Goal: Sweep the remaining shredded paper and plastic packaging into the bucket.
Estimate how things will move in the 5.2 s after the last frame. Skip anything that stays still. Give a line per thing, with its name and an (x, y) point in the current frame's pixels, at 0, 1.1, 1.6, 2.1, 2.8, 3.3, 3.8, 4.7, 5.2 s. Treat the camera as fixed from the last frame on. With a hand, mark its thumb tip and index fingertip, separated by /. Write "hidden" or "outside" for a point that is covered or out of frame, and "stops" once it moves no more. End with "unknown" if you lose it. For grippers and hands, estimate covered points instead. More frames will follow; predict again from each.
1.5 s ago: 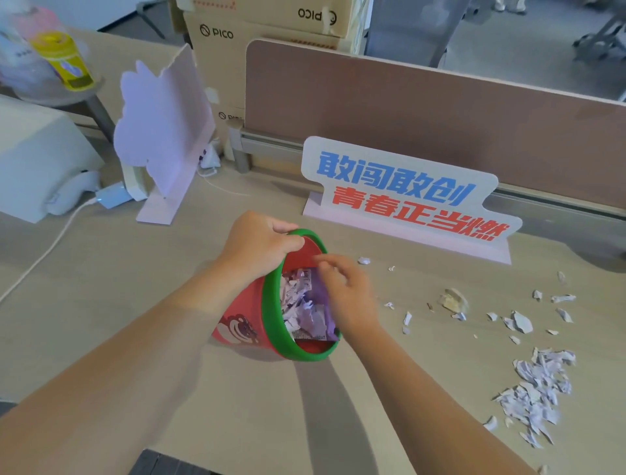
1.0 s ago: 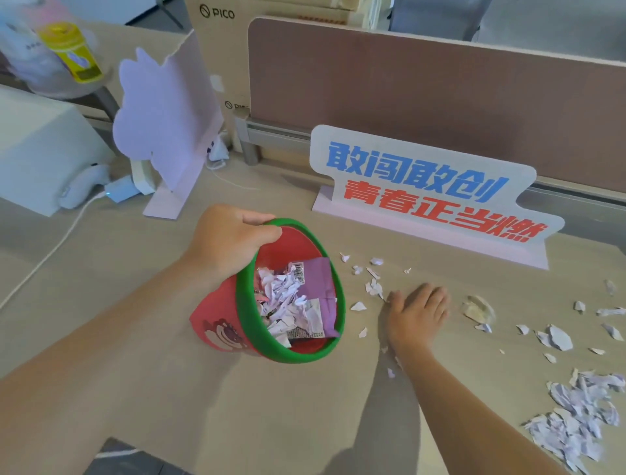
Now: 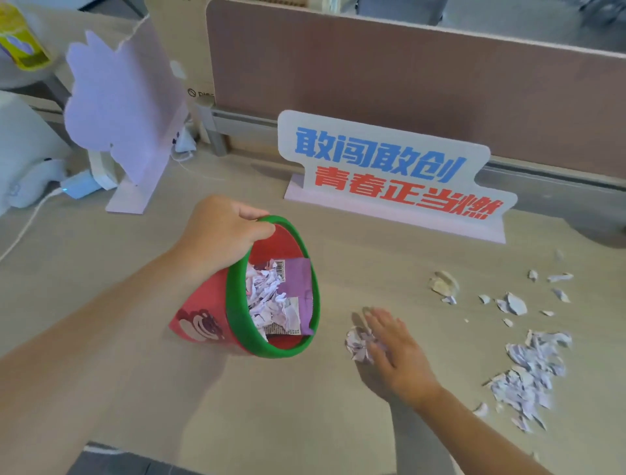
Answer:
red bucket with green rim: (250, 289) (229, 293) (228, 294) (237, 302) (252, 306) (331, 313) (342, 307) (369, 284) (400, 301)
beige plastic packaging piece: (444, 284) (444, 284) (444, 284) (444, 284) (444, 284) (444, 284) (444, 284) (446, 297) (431, 282)
purple plastic wrapper: (295, 292) (272, 301) (285, 284) (282, 314) (297, 318) (377, 330) (388, 317) (411, 294) (444, 336)
left hand: (273, 225)/(274, 212) (256, 229)/(261, 214) (259, 231)/(260, 214) (274, 241)/(277, 224) (287, 246)/(289, 229) (367, 251)/(371, 240) (363, 243)/(376, 236) (401, 226)/(394, 210) (450, 250)/(443, 233)
right hand: (370, 339)/(362, 311) (353, 304)/(358, 332) (256, 243)/(231, 263) (372, 333)/(394, 342) (415, 322)/(408, 328) (415, 324)/(409, 318) (389, 350)/(381, 358) (453, 303)/(443, 293) (429, 289)/(430, 271)

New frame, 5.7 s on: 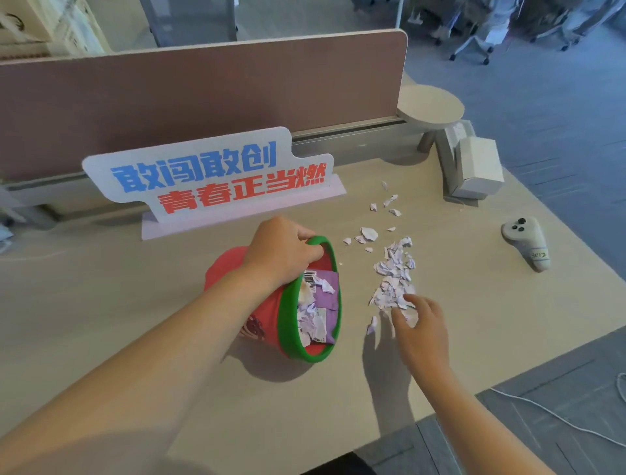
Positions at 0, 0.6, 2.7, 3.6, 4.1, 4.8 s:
red bucket with green rim: (279, 299) (278, 309) (277, 273) (301, 230) (308, 238) (280, 268)
beige plastic packaging piece: (306, 292) (296, 299) hidden hidden hidden hidden
bunch of torn white paper pieces: (369, 234) (369, 234) (369, 234) (369, 234) (377, 257) (355, 246)
purple plastic wrapper: (325, 304) (321, 309) (311, 247) (328, 222) (335, 232) (309, 256)
left hand: (318, 247)/(323, 241) (308, 252)/(304, 240) (276, 210)/(267, 200) (303, 175)/(289, 169) (318, 184)/(304, 177) (288, 215)/(283, 204)
right hand: (397, 308)/(402, 295) (357, 308)/(407, 283) (261, 279)/(255, 278) (379, 189)/(377, 195) (383, 245)/(368, 238) (348, 248)/(354, 236)

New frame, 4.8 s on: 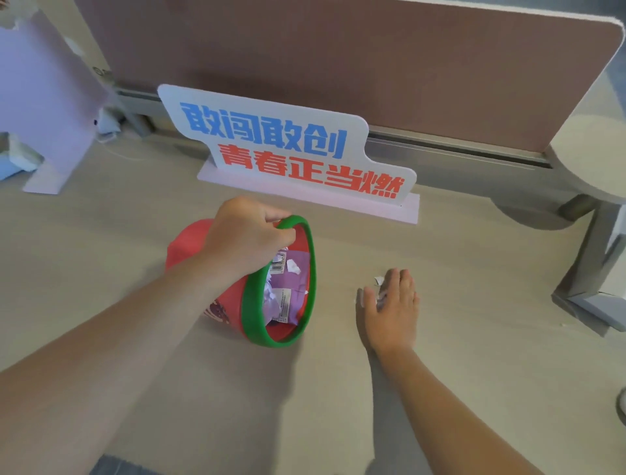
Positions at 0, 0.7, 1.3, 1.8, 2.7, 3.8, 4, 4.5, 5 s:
red bucket with green rim: (249, 281) (236, 274) (241, 273) (241, 276) (253, 268) (255, 266) (254, 264) (244, 271) (236, 279)
purple plastic wrapper: (291, 284) (276, 271) (278, 277) (280, 283) (291, 271) (293, 270) (291, 269) (284, 277) (276, 285)
left hand: (290, 227)/(295, 210) (271, 217)/(277, 185) (262, 212)/(272, 210) (266, 214)/(276, 197) (267, 205)/(276, 187) (270, 202)/(272, 184) (265, 199)/(268, 182) (261, 205)/(264, 186) (255, 214)/(265, 195)
right hand: (369, 289)/(389, 277) (335, 291)/(339, 296) (258, 231)/(258, 252) (362, 269)/(354, 266) (356, 296)/(348, 299) (350, 293)/(348, 295) (355, 297)/(347, 303) (268, 260)/(258, 267) (292, 267)/(302, 274)

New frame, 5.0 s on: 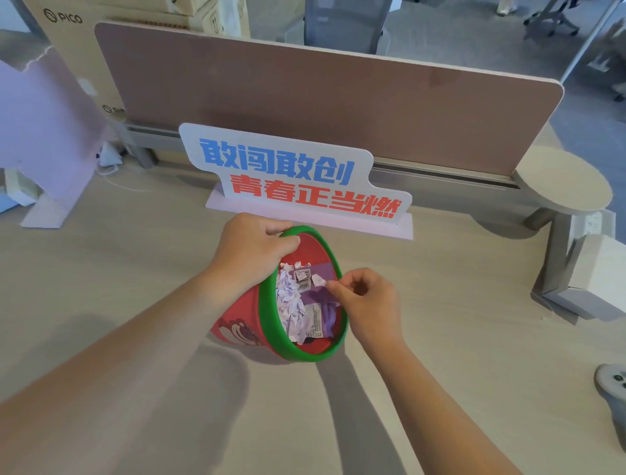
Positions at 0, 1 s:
red bucket with green rim: (282, 296) (255, 286)
purple plastic wrapper: (319, 299) (290, 274)
left hand: (297, 236)/(303, 219) (206, 251)/(214, 239)
right hand: (327, 282)/(339, 288) (313, 252)/(300, 236)

